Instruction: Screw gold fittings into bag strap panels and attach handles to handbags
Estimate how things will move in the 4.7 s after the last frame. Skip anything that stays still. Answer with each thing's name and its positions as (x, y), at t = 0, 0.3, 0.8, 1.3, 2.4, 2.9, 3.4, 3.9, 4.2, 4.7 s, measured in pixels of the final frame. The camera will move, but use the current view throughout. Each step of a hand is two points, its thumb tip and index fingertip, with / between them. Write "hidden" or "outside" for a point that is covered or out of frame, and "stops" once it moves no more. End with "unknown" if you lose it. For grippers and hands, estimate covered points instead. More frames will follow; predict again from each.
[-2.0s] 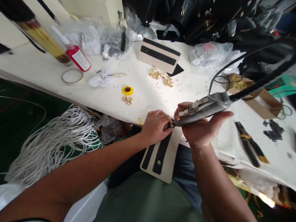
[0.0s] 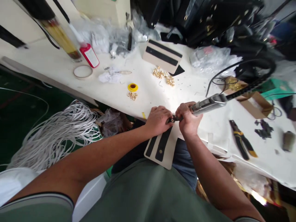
gray corded electric screwdriver: (206, 106) (220, 104) (201, 112) (210, 118) stops
beige and black striped bag panel with handle: (162, 146) (164, 145) (167, 144) (180, 153) (195, 165) (197, 167) (202, 177) (225, 180) (292, 205) outside
left hand: (173, 124)/(171, 120) (173, 123)/(172, 119) (171, 123)/(169, 119) (176, 128)/(172, 120) (178, 133)/(172, 141) (181, 136)/(175, 143) (190, 138)/(183, 144) (202, 138)/(197, 137) (221, 143)/(210, 137) (199, 125)/(187, 123)
right hand: (179, 104)/(183, 112) (186, 106)/(187, 110) (200, 117)/(205, 112) (171, 142)/(171, 133) (185, 140)/(182, 137) (185, 141)/(182, 139) (190, 149)/(186, 145) (214, 139)/(209, 129) (266, 166)/(239, 158) outside

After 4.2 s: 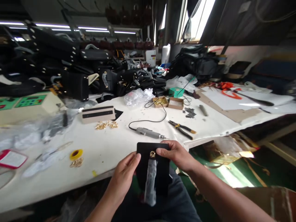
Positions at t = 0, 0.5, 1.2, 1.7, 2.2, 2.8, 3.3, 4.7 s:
beige and black striped bag panel with handle: (152, 170) (205, 106) (200, 117) stops
beige and black striped bag panel with handle: (98, 114) (98, 114) (98, 114) (98, 114) (98, 114) (85, 113) outside outside
left hand: (140, 154)/(144, 152) (138, 148)/(138, 151) (132, 149)/(135, 159) (119, 157)/(121, 163) (120, 160)/(121, 165) (96, 159)/(104, 158) outside/(58, 217) (58, 218)/(67, 209)
right hand: (159, 150)/(160, 154) (207, 111)/(205, 110) (167, 130)/(166, 128) (155, 134)/(156, 130) (113, 114)/(117, 108) (100, 119)/(103, 117) (73, 215)/(77, 208) (86, 164)/(87, 162)

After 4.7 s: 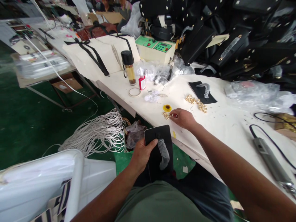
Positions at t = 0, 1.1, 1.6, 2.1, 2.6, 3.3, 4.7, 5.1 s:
beige and black striped bag panel with handle: (160, 150) (166, 147) (171, 148) (171, 144) (182, 147) (214, 175) (206, 175) (200, 173)
small gold ring fitting: (170, 115) (169, 140) (175, 143) (176, 142) hidden hidden hidden hidden
left hand: (159, 140)/(158, 137) (165, 145)/(165, 142) (171, 150)/(172, 145) (172, 152)/(174, 147) (182, 161)/(184, 144) (215, 154)/(204, 134) (210, 150)/(209, 145) (205, 151)/(206, 148)
right hand: (170, 117)/(170, 116) (172, 143)/(170, 143) (177, 147)/(176, 149) (177, 146)/(177, 149) (176, 162)/(182, 147) (223, 155)/(215, 159) (216, 153)/(216, 153) (213, 156)/(218, 158)

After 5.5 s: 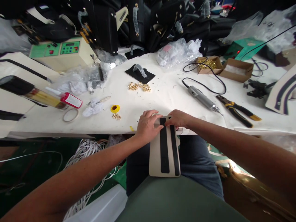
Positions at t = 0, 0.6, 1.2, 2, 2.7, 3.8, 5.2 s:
beige and black striped bag panel with handle: (165, 148) (163, 150) (163, 138) (165, 148) (166, 150) (167, 152) (164, 149)
black and yellow pliers: (236, 110) (236, 110) (227, 103) (233, 112) stops
right hand: (166, 125)/(168, 125) (166, 124)/(169, 122) (228, 108)/(228, 104) unknown

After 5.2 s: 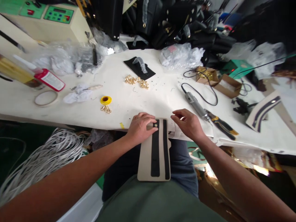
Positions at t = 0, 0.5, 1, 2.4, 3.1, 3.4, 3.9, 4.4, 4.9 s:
gray corded electric screwdriver: (197, 106) (196, 101) (192, 89) (180, 103) (177, 100) (177, 100) (180, 102) (180, 101) (185, 92)
right hand: (174, 116)/(175, 115) (194, 106)/(197, 106) (180, 96)/(180, 98) (153, 112)/(163, 119) (152, 111)/(163, 117) (153, 109)/(162, 116) (156, 111)/(163, 116) (155, 111)/(163, 117) (167, 99)/(169, 108)

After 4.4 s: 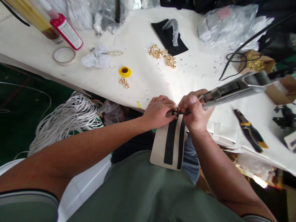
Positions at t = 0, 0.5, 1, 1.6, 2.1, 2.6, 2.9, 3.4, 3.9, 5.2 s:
gray corded electric screwdriver: (228, 91) (240, 80) (201, 103) stops
beige and black striped bag panel with handle: (169, 141) (168, 139) (168, 138) (166, 136) (170, 136) (173, 131) (178, 135) (182, 149) (188, 172) (195, 179)
small gold ring fitting: hidden hidden hidden hidden hidden (177, 112) (177, 112) (174, 114) (189, 160) (190, 168)
left hand: (175, 117)/(175, 113) (175, 117)/(175, 112) (174, 116)/(175, 108) (173, 117)/(170, 96) (172, 118)/(174, 117) (175, 122)/(176, 122) (176, 133)/(179, 132) (175, 157)/(178, 156) (180, 175)/(180, 180) (188, 185)/(189, 182)
right hand: (189, 97)/(191, 107) (212, 85)/(202, 97) (185, 111)/(188, 102) (177, 114)/(181, 113) (180, 120)/(184, 121) (180, 126)/(183, 124) (202, 130)/(189, 123) (175, 117)/(172, 116) (193, 171)/(187, 159) (195, 177)/(195, 169)

